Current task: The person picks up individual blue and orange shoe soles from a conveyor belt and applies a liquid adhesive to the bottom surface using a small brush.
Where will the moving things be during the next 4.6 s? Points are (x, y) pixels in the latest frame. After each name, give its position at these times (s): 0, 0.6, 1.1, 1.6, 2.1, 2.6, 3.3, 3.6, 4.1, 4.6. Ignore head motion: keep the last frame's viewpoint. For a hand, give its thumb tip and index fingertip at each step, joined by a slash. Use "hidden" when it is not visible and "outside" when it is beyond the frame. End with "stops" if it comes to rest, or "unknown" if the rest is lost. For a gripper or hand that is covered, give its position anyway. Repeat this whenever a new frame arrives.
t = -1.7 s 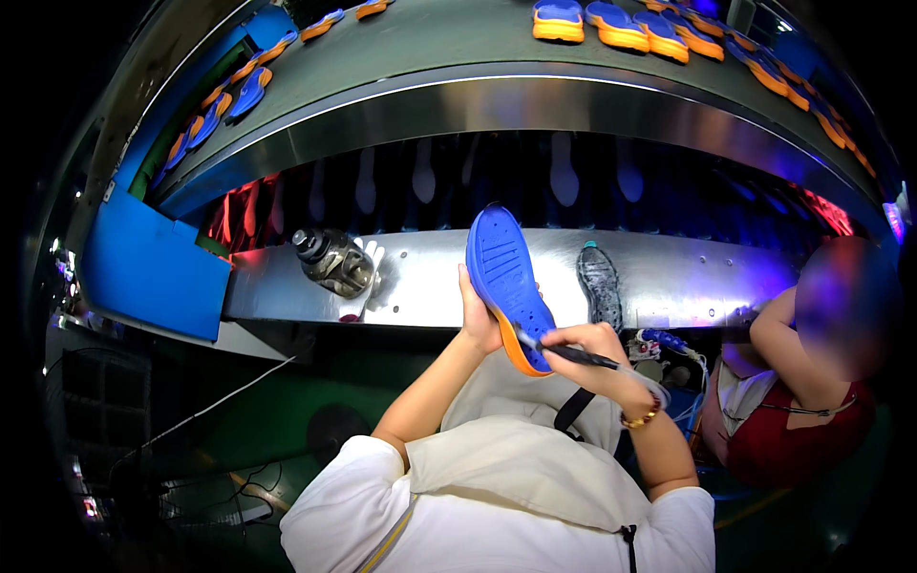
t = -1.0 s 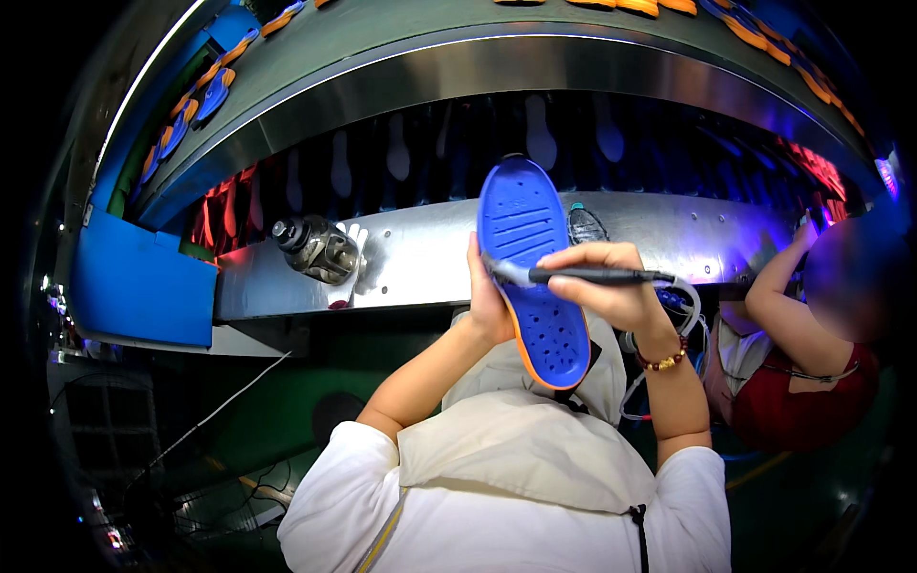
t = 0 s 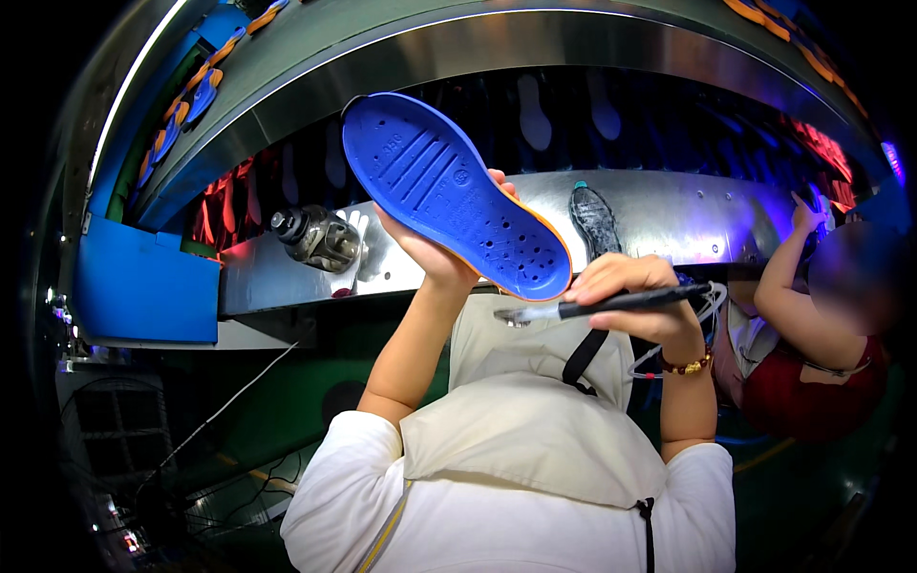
blue and orange shoe sole: (451, 198) (489, 185) (508, 163) (496, 160) (488, 165) (508, 180) (495, 209) (495, 211) (494, 219) (496, 221)
black glue brush with hose: (602, 304) (610, 263) (620, 255) (620, 256) (612, 265) (618, 275) (613, 299) (614, 297) (614, 301) (617, 305)
left hand: (374, 202)/(476, 161) (402, 171)/(496, 144) (562, 278)/(510, 150) (562, 271)/(533, 157) (545, 232)/(540, 167) (488, 155)/(477, 119) (463, 138)/(467, 135) (448, 143)/(457, 141) (427, 157)/(449, 146) (456, 132)/(475, 134)
right hand: (587, 312)/(577, 289) (614, 260)/(604, 247) (634, 254)/(616, 236) (632, 257)/(618, 240) (619, 263)/(609, 243) (621, 274)/(614, 256) (601, 300)/(596, 281) (602, 302)/(598, 281) (601, 305)/(597, 285) (601, 307)/(596, 289)

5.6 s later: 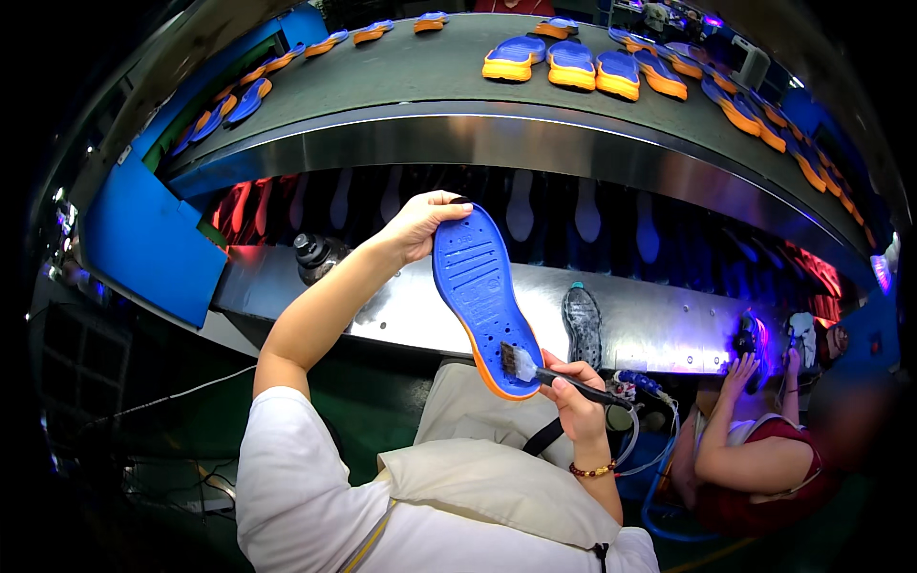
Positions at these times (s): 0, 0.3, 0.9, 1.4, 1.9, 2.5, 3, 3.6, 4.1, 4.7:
blue and orange shoe sole: (484, 298) (487, 295) (486, 264) (471, 241) (535, 247) (563, 343) (537, 357) (518, 338) (507, 313) (504, 313)
black glue brush with hose: (566, 382) (565, 380) (562, 362) (557, 391) (578, 372) (593, 390) (614, 417) (606, 403) (597, 368) (579, 358)
left hand: (466, 206)/(469, 203) (464, 198)/(470, 198) (415, 281)/(524, 260) (412, 261)/(519, 256) (474, 239)/(546, 254) (545, 317)/(567, 333) (529, 319)/(537, 339) (483, 298)/(510, 313) (464, 260)/(535, 268) (438, 258)/(523, 255)
right hand: (556, 381)/(553, 368) (557, 380)/(554, 367) (563, 366)/(561, 347) (544, 387)/(542, 366) (561, 385)/(557, 361) (591, 406)/(579, 390) (609, 423)/(598, 411) (599, 412)/(594, 393) (585, 375)/(584, 357) (553, 372)/(553, 350)

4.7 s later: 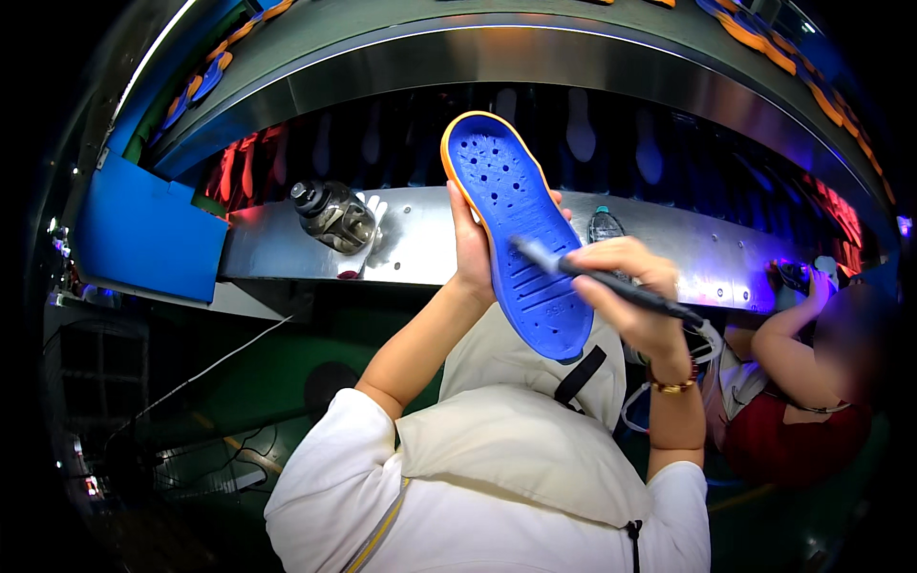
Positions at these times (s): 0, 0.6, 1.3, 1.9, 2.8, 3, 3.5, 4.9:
blue and orange shoe sole: (519, 236) (505, 190) (539, 161) (600, 259) (571, 268) (558, 257) (510, 235) (241, 50)
black glue brush with hose: (608, 282) (612, 300) (609, 292) (602, 338) (621, 300) (665, 248) (656, 275) (634, 285)
left hand: (439, 183)/(535, 172) (423, 140)/(522, 133) (459, 186)/(523, 171) (556, 219)/(579, 245) (522, 234)/(563, 250) (513, 231)/(555, 246) (436, 246)/(485, 240) (450, 7)/outside
right hand: (579, 299)/(578, 274) (602, 319)/(597, 295) (591, 314)/(591, 287) (594, 348)/(581, 332) (619, 305)/(606, 284) (647, 244)/(639, 231) (674, 276)/(654, 261) (650, 280)/(638, 275)

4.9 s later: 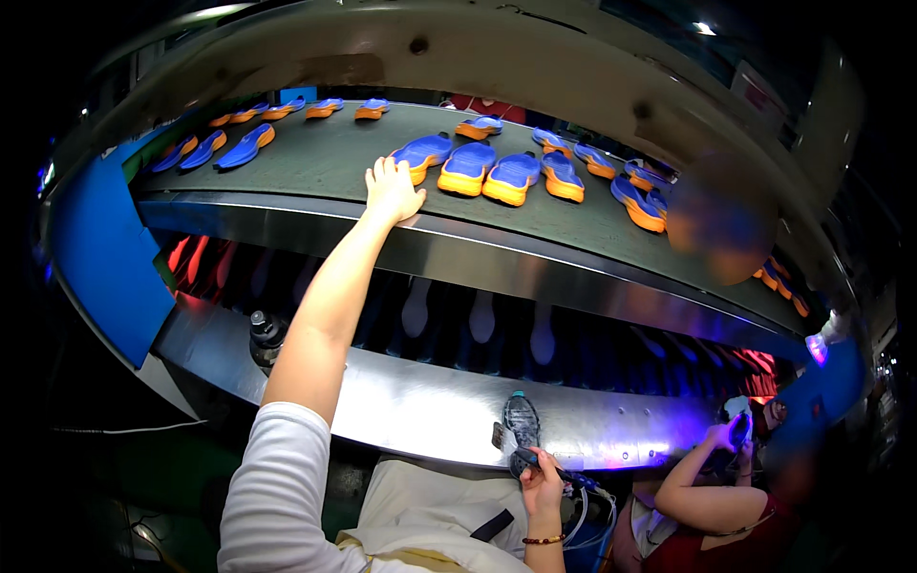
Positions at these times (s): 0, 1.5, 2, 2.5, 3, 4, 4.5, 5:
black glue brush with hose: (529, 457) (593, 462) (583, 460) (581, 458) (584, 463) (569, 457) (566, 447) (528, 425)
pair of blue and orange shoe soles: (444, 162) (391, 369) (453, 392) (462, 402) stops
blue and orange shoe sole: (512, 178) (512, 178) (512, 178) (512, 178) (518, 184) (476, 437) (499, 430) (500, 435)
left hand: (420, 193)/(402, 160) (352, 404)/(353, 321) (458, 435)/(457, 419) (518, 249)/(513, 245) (500, 203)/(488, 190) (443, 411)/(489, 429) (454, 394)/(520, 409) (458, 399)/(511, 401)
right hand: (543, 452)/(533, 449) (607, 465)/(599, 460) (601, 462)/(592, 456) (597, 460)/(588, 454) (590, 458)/(582, 453) (564, 452)/(553, 439) (563, 447)/(557, 435) (520, 420)/(521, 410)

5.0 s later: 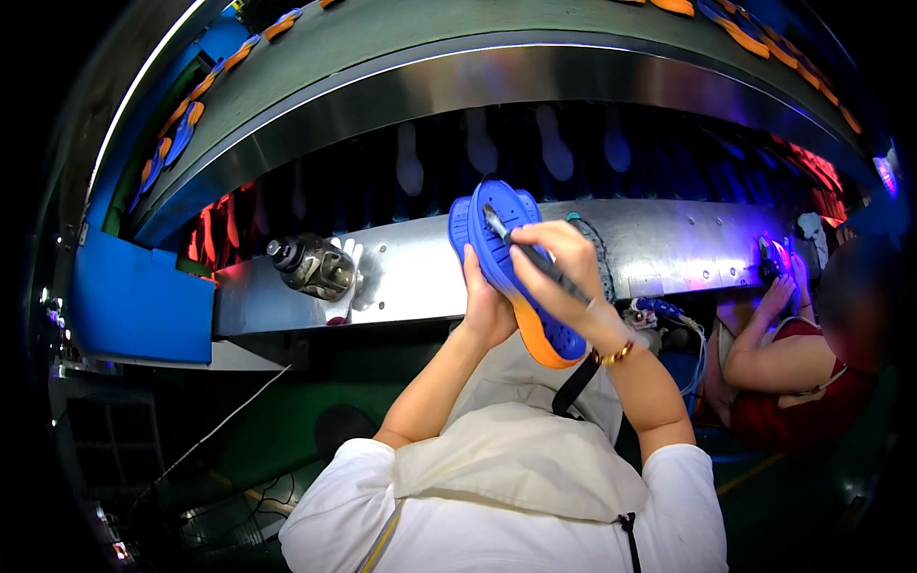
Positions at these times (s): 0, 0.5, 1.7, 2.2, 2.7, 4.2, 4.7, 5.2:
black glue brush with hose: (537, 259) (612, 283) (603, 309) (598, 357) (580, 332) (639, 308) (593, 308) (584, 375)
blue and orange shoe sole: (521, 275) (567, 306) (482, 226) (471, 223) (546, 228) (532, 287) (520, 281) (503, 269)
left hand: (460, 246)/(527, 232) (506, 264)/(579, 267) (395, 230)/(520, 208) (381, 214)/(502, 190) (487, 255)/(536, 239) (452, 261)/(496, 277) (460, 240)/(535, 239) (450, 233)/(522, 222)
right hand: (526, 255)/(524, 242) (604, 291)/(597, 272) (585, 335)/(580, 311) (591, 363)/(580, 343) (568, 342)/(559, 320) (621, 333)/(612, 312) (581, 313)/(575, 297) (561, 360)/(557, 349)

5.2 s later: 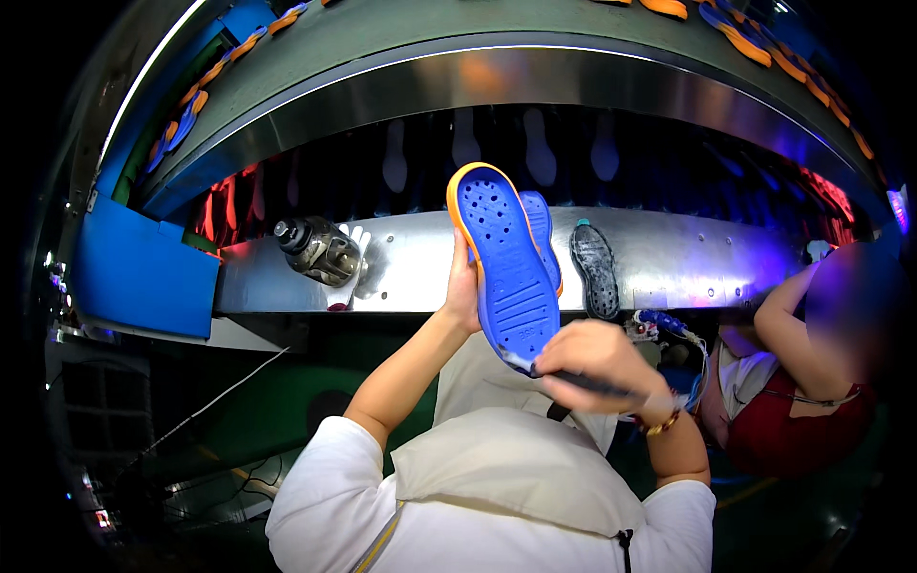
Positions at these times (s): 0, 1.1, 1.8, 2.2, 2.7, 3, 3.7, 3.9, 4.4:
black glue brush with hose: (576, 378) (601, 330) (609, 329) (580, 386) (619, 361) (648, 342) (643, 297) (672, 278) (568, 340)
blue and orange shoe sole: (504, 266) (506, 233) (555, 198) (565, 215) (581, 314) (567, 311) (556, 260) (540, 251) (542, 248)
left hand: (454, 226)/(526, 220) (437, 188)/(524, 182) (479, 219)/(531, 203) (485, 200)/(548, 201) (543, 270)/(558, 294) (528, 271)/(537, 291) (497, 244)/(538, 256) (477, 246)/(522, 248) (482, 249)/(529, 249)
right hand: (554, 361)/(551, 350) (584, 339)/(580, 317) (581, 346)/(579, 325) (563, 378)/(554, 362) (608, 372)/(593, 357) (634, 358)/(618, 338) (626, 294)/(617, 283) (669, 281)/(673, 260) (573, 310)/(558, 281)

